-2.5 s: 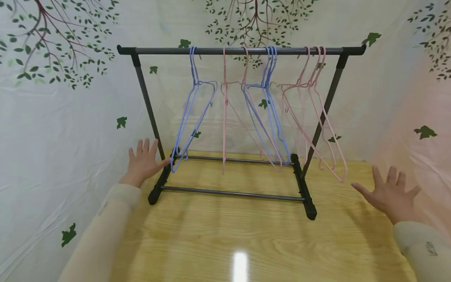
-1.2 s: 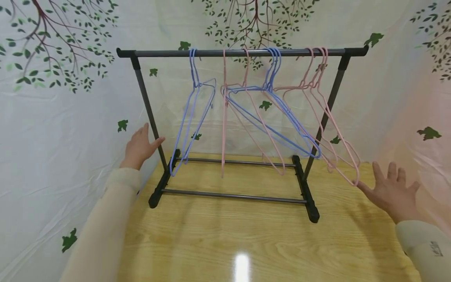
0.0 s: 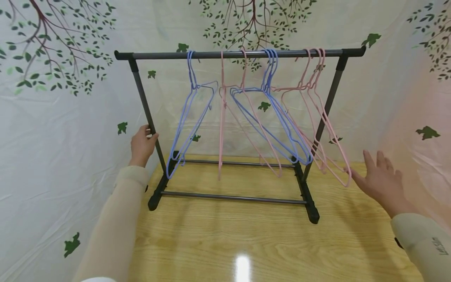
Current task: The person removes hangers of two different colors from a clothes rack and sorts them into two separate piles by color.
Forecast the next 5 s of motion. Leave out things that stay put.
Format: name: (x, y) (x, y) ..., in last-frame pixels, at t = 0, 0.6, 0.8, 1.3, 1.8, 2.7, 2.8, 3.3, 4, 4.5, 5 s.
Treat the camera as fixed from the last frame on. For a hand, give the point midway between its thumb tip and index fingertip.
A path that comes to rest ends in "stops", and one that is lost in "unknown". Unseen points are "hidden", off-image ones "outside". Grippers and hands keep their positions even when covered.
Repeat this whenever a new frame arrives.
pink wire hanger: (321, 124) (321, 124) (321, 124) (321, 124) (321, 124) (323, 125) (323, 125) (325, 123) (330, 118) (342, 125) (356, 132)
right hand: (358, 159) (356, 144) (357, 135) (353, 113) (335, 108) (329, 119) (330, 119) (336, 118) (346, 115) (360, 123) (378, 133)

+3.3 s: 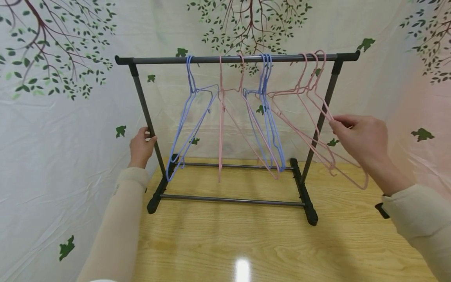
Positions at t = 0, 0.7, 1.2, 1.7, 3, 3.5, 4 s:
pink wire hanger: (321, 125) (327, 120) (338, 127) (352, 133) (401, 159) hidden hidden
right hand: (331, 120) (341, 117) (356, 125) (373, 135) (427, 174) unknown

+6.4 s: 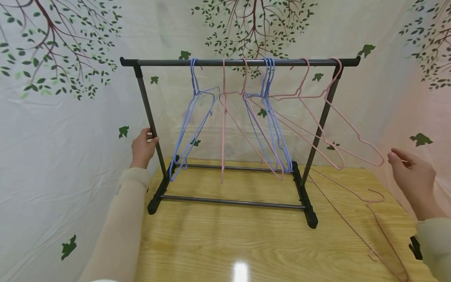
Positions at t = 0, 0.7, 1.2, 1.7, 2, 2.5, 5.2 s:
pink wire hanger: (330, 125) (330, 125) (330, 125) (328, 126) (327, 126) (333, 123) (373, 189)
right hand: (391, 152) (363, 120) (349, 127) (345, 129) (346, 129) (354, 127) (402, 200)

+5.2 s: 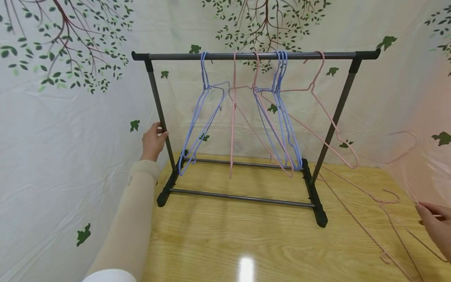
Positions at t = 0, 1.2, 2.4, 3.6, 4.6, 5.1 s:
pink wire hanger: (389, 190) (375, 219) (371, 217) stops
pink wire hanger: (318, 118) (318, 118) (318, 118) (318, 118) (322, 114) (329, 109)
right hand: (420, 202) (398, 216) (388, 163) (333, 121) (339, 120) (345, 118)

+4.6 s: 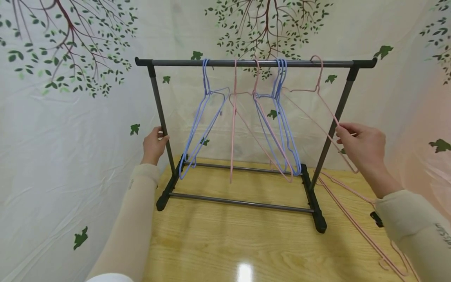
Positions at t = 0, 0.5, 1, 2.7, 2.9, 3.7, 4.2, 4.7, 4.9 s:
pink wire hanger: (321, 120) (328, 115) (341, 127) (432, 125) (415, 146) (367, 210) (375, 218) stops
right hand: (338, 126) (344, 124) (364, 138) (445, 160) unknown

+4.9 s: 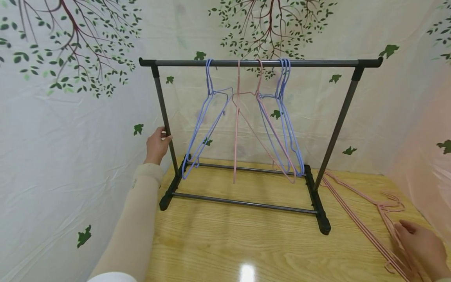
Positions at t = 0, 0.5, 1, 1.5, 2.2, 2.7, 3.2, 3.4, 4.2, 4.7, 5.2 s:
pink wire hanger: (378, 222) (386, 201) stops
pink wire hanger: (264, 127) (264, 127) (264, 127) (264, 127) (264, 127) (264, 126) (266, 127) (268, 127) (282, 123) (282, 126) (277, 127)
right hand: (400, 224) (390, 207) (377, 180) (355, 151) (294, 119) (271, 122) (275, 124) (278, 124) (294, 119) (294, 124) (285, 124)

